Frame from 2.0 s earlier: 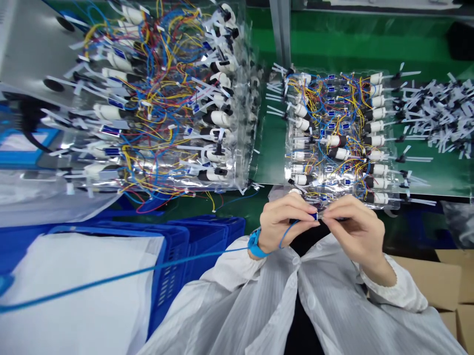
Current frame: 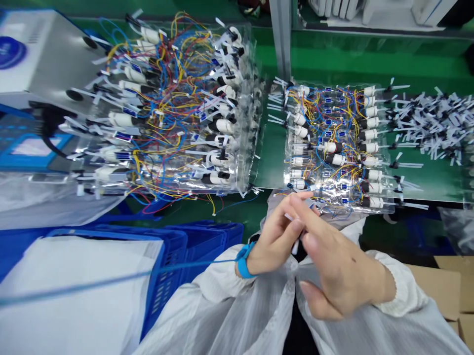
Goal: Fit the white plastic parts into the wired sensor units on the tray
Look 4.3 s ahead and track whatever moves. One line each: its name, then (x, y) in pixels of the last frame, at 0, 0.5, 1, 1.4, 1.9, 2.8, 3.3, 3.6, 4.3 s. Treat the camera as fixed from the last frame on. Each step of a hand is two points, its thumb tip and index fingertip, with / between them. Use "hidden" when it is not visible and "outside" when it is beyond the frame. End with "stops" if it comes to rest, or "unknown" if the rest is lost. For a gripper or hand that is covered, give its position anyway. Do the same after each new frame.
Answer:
white and black wired pump unit: (298, 247) (256, 270) (308, 171) (300, 171) stops
left hand: (304, 226)/(311, 195) outside/(200, 337) (295, 169)/(297, 162) (286, 173)/(286, 157) (290, 193)/(295, 186) (295, 200)/(298, 190) (291, 201)/(295, 203) (292, 196)/(294, 199) (292, 202)/(300, 193)
right hand: (303, 280)/(276, 267) (297, 250)/(293, 254) (361, 142)/(359, 153) (333, 165)/(338, 171) (321, 175)/(318, 174) (314, 187)/(312, 188) (313, 187)/(313, 187) (316, 186)/(312, 183) (320, 205)/(314, 203)

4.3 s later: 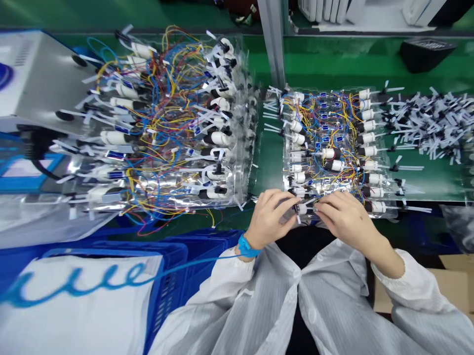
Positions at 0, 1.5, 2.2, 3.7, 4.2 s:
white and black wired pump unit: (335, 166) (339, 156) (353, 147) (336, 98) (328, 107)
left hand: (293, 210)/(300, 201) (350, 169)/(348, 152) (357, 154)/(345, 158) (365, 108)/(342, 101) (348, 98)/(330, 106)
right hand: (321, 212)/(315, 210) (348, 164)/(356, 155) (348, 160)/(362, 149) (339, 142)/(341, 139) (383, 140)/(379, 142)

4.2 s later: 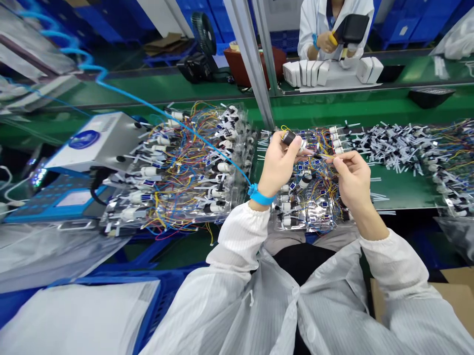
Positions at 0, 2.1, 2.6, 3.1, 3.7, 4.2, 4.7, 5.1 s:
white and black wired pump unit: (294, 141) (373, 230) (345, 213) (340, 216) (335, 213) (338, 211) (336, 214) (319, 215)
left hand: (301, 136)/(295, 140) (295, 153)/(295, 150) (306, 162)/(297, 178) (296, 178)/(286, 181) (287, 173)/(280, 179) (283, 155)/(280, 167) (270, 159)/(269, 170) (286, 213)/(277, 226)
right hand: (333, 159)/(333, 160) (461, 279)/(422, 244) (350, 217)/(357, 216) (342, 209)/(349, 206) (340, 207)/(347, 205) (345, 209)/(352, 207) (343, 213)/(349, 209) (316, 208)/(320, 206)

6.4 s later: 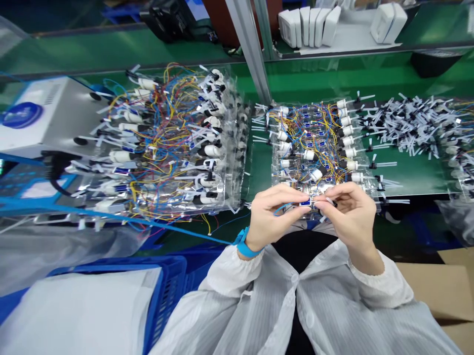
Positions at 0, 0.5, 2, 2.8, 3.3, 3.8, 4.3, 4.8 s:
white and black wired pump unit: hidden hidden (351, 224) (352, 202) (352, 189) hidden hidden hidden
white and black wired pump unit: (315, 177) (315, 177) (311, 175) hidden hidden hidden (285, 171) (282, 182)
left hand: (313, 208)/(311, 200) (312, 213)/(313, 208) (281, 176)/(287, 162) (389, 88)/(397, 122) (307, 134)/(319, 141) (292, 174)/(295, 169) (282, 173)/(281, 145) (295, 172)/(291, 175)
right hand: (312, 200)/(324, 195) (317, 206)/(323, 203) (426, 181)/(402, 183) unknown

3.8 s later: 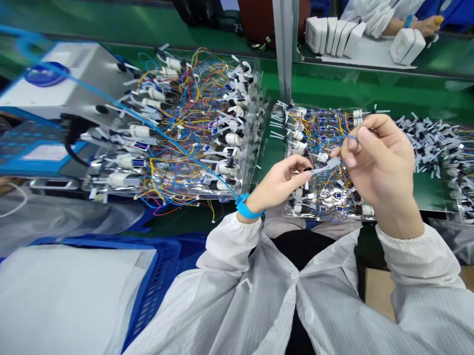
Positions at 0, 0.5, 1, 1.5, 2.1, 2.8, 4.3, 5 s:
white and black wired pump unit: hidden hidden hidden hidden hidden hidden (453, 146) (337, 157)
white and black wired pump unit: hidden (304, 169) (302, 179) (299, 191) (299, 178) (299, 179) hidden hidden
left hand: (312, 173)/(313, 169) (300, 171)/(301, 144) (314, 171)/(310, 174) (321, 169)/(313, 172) (286, 168)/(284, 161) (296, 180)/(299, 170) (391, 150)/(391, 117) (318, 136)/(317, 132)
right hand: (354, 127)/(359, 130) (327, 148)/(334, 144) (329, 149)/(323, 136) (311, 170)/(305, 156) (319, 147)/(325, 134) (342, 182)/(344, 189) unknown

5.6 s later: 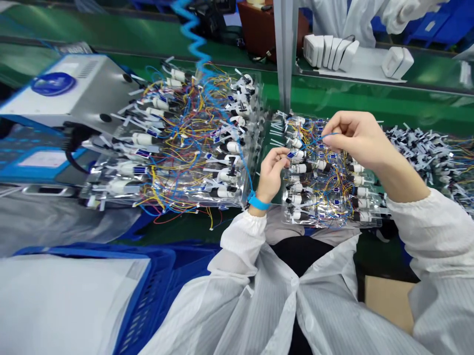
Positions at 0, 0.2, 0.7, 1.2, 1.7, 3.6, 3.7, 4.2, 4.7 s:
white and black wired pump unit: (323, 165) (323, 165) (323, 165) (322, 165) (362, 119) outside outside (414, 243) (359, 239)
left hand: (285, 157)/(288, 152) (284, 158)/(286, 156) (304, 175)/(305, 172) (304, 171)/(308, 166) (319, 156)/(321, 148) (308, 148)/(303, 146) (311, 166)/(306, 158) (329, 221)/(328, 209) (334, 219)/(334, 218)
right hand: (319, 139)/(325, 140) (312, 146)/(319, 147) (328, 177)/(330, 182) (323, 167)/(320, 163) (355, 121)/(370, 101) unknown

